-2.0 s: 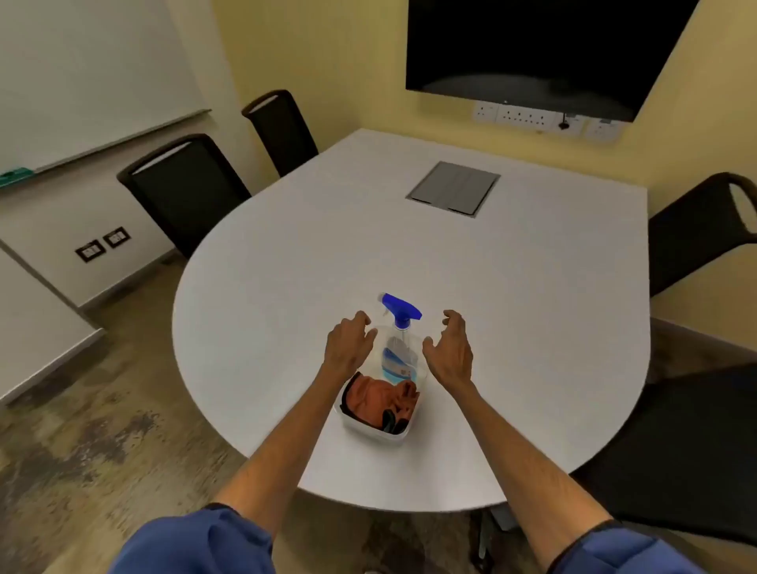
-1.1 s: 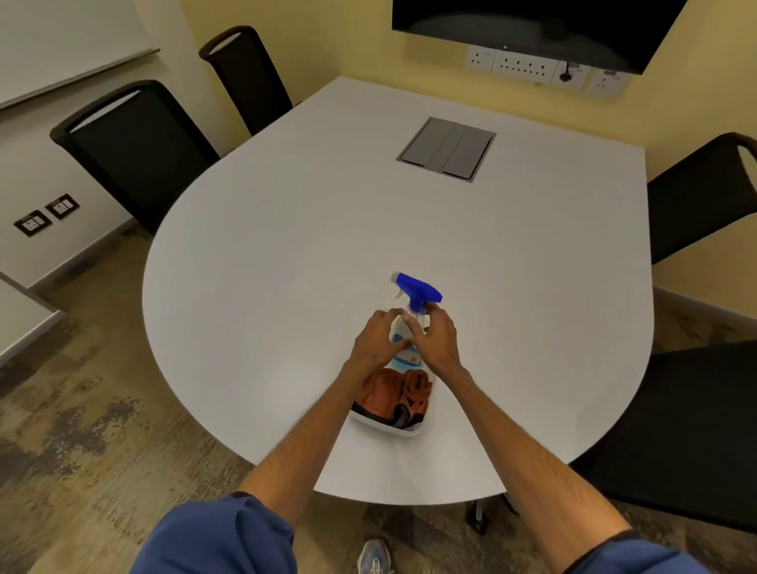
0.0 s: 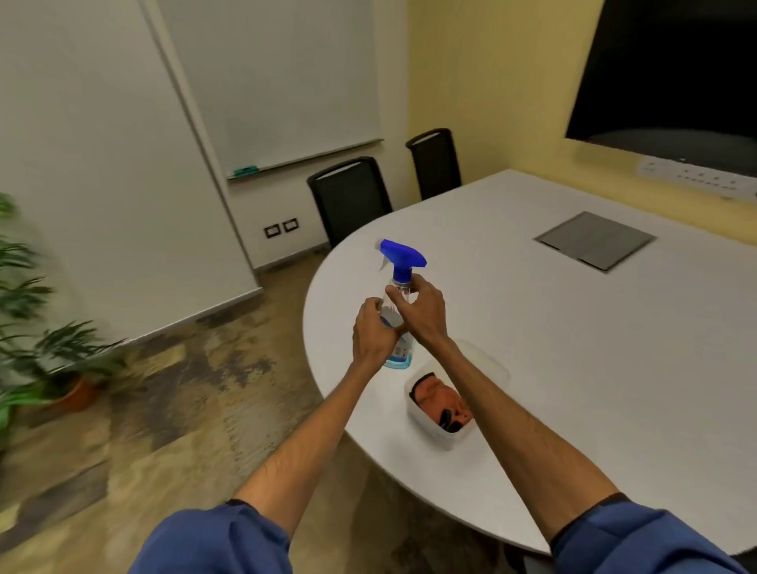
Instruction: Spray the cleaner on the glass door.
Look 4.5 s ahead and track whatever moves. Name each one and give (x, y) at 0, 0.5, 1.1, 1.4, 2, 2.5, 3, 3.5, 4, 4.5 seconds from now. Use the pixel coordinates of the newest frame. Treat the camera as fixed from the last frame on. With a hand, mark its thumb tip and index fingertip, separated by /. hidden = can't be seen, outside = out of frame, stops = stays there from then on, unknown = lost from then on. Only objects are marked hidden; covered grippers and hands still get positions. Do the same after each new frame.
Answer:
clear spray bottle with blue trigger: (400, 312) (254, 383) outside hidden hidden hidden hidden hidden hidden hidden
left hand: (409, 317)/(385, 306) (274, 384)/(243, 380) outside unknown
right hand: (390, 287)/(397, 285) (229, 361)/(237, 356) outside unknown

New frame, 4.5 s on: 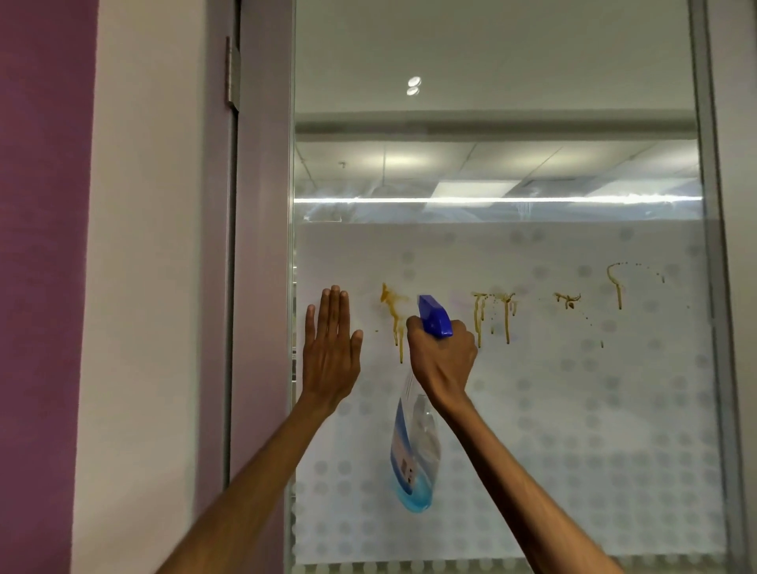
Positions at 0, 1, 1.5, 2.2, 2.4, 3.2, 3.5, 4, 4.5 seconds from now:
clear spray bottle with blue trigger: (419, 411) (553, 402) (575, 401) (650, 392) (654, 388) (652, 379) (660, 386) (678, 429) (751, 521)
left hand: (357, 330)/(340, 297) (465, 323)/(449, 290) (495, 308)/(475, 275) (569, 311)/(546, 275) (576, 314)/(553, 279) (566, 307)/(545, 273) (565, 309)/(540, 276) (608, 357)/(587, 322) outside/(733, 471)
right hand: (412, 321)/(421, 333) (549, 303)/(549, 318) (568, 298)/(576, 311) (647, 294)/(646, 304) (648, 294)/(647, 303) (652, 287)/(656, 295) (659, 291)/(660, 298) (653, 331)/(657, 334) (709, 385)/(705, 407)

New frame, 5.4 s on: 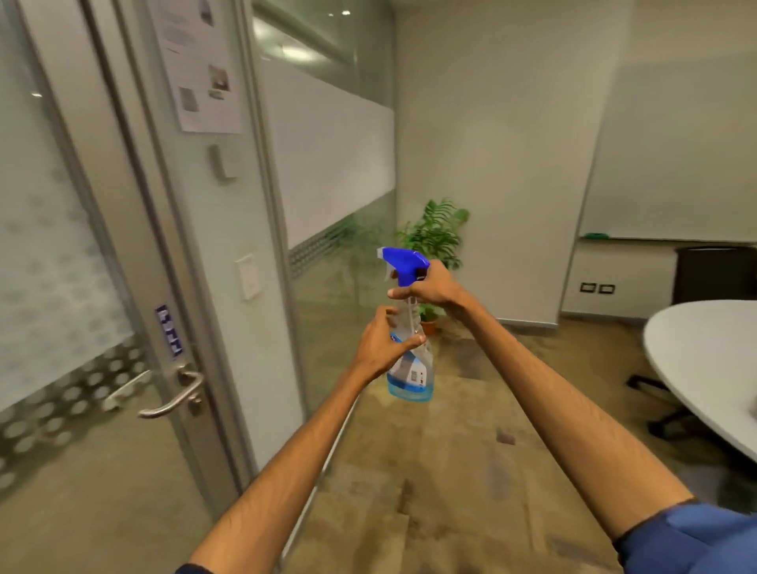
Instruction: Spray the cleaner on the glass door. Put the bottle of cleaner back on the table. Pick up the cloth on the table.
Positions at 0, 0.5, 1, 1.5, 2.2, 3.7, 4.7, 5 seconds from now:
clear spray bottle with blue trigger: (409, 330) (588, 338) (756, 362) outside outside outside stops
left hand: (424, 336)/(397, 313) (606, 343)/(568, 321) outside/(736, 348) outside outside outside outside outside
right hand: (392, 297)/(395, 283) (573, 302)/(576, 287) (745, 326)/(756, 318) outside outside outside outside outside

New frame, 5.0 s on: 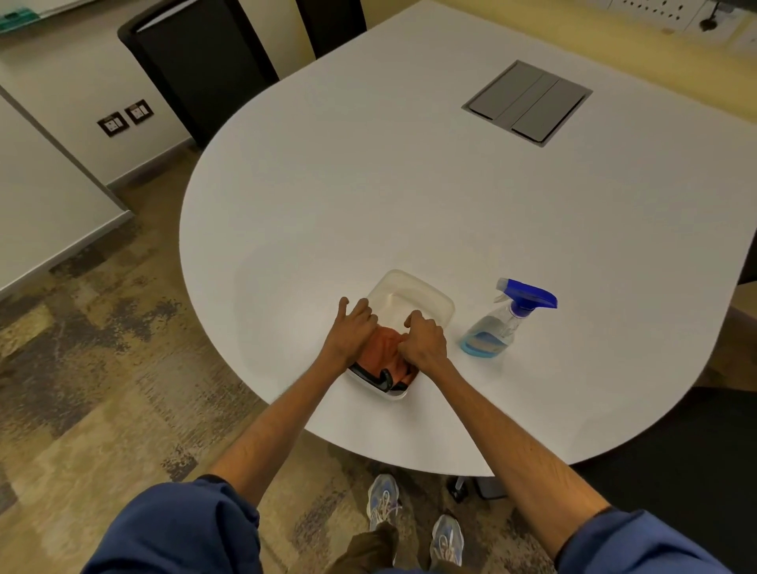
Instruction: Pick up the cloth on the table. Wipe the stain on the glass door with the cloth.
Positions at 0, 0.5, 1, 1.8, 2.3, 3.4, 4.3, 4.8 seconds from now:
orange cloth with black trim: (383, 357) (395, 341) (371, 343) (290, 405) outside hidden hidden hidden
left hand: (366, 329)/(367, 320) (362, 297)/(370, 289) (354, 314)/(350, 324) (265, 367)/(254, 344) outside unknown
right hand: (404, 341)/(410, 326) (414, 324)/(422, 305) (414, 315)/(415, 298) (283, 364)/(279, 327) (155, 516)/(136, 508) unknown

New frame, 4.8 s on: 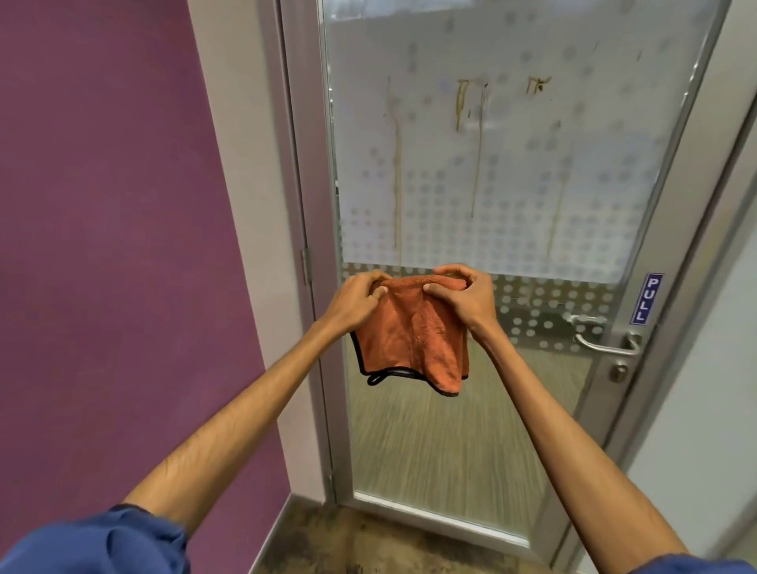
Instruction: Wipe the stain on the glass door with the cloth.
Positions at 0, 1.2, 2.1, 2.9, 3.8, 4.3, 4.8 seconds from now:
orange cloth with black trim: (413, 331) (412, 205) (408, 246) (409, 236) (451, 225) (484, 201) (482, 193)
left hand: (384, 287)/(393, 283) (399, 168)/(408, 160) (353, 176)/(357, 154) (352, 188)/(345, 167) (377, 213)/(370, 191) (399, 194)/(394, 172) (403, 193)/(396, 171)
right hand: (424, 287)/(433, 276) (388, 205)/(413, 179) (382, 255)/(390, 226) (388, 237)/(392, 213) (427, 221)/(438, 197) (461, 197)/(470, 173) (457, 189)/(470, 164)

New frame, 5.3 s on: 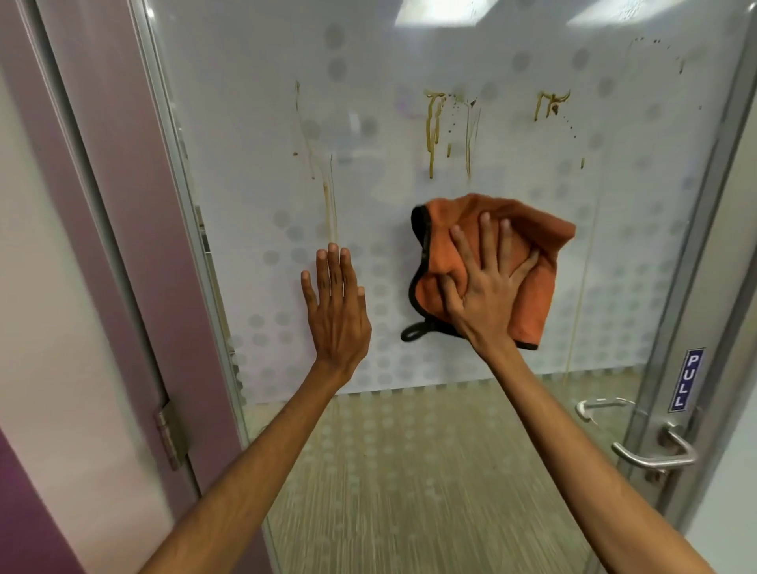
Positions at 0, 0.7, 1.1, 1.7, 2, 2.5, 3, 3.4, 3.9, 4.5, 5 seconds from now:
orange cloth with black trim: (487, 270) (518, 317) (587, 275) (585, 335) (612, 358) (611, 304) (596, 250) (507, 292) (448, 264) (360, 230) (353, 231)
left hand: (351, 284)/(333, 249) (424, 306)/(411, 272) (436, 323)/(430, 289) (463, 320)/(447, 287) (461, 326)/(450, 292) (467, 325)/(453, 291) (428, 312)/(414, 276) (346, 319)/(325, 284) (256, 274)/(229, 236) (244, 247)/(216, 207) (236, 230)/(211, 188)
right hand: (444, 265)/(459, 224) (484, 321)/(488, 281) (543, 277)/(559, 233) (549, 343)/(555, 300) (572, 354)/(602, 313) (570, 294)/(595, 254) (554, 244)/(571, 202) (466, 294)/(465, 249) (400, 255)/(413, 211) (306, 226)/(317, 178) (307, 235)/(308, 187)

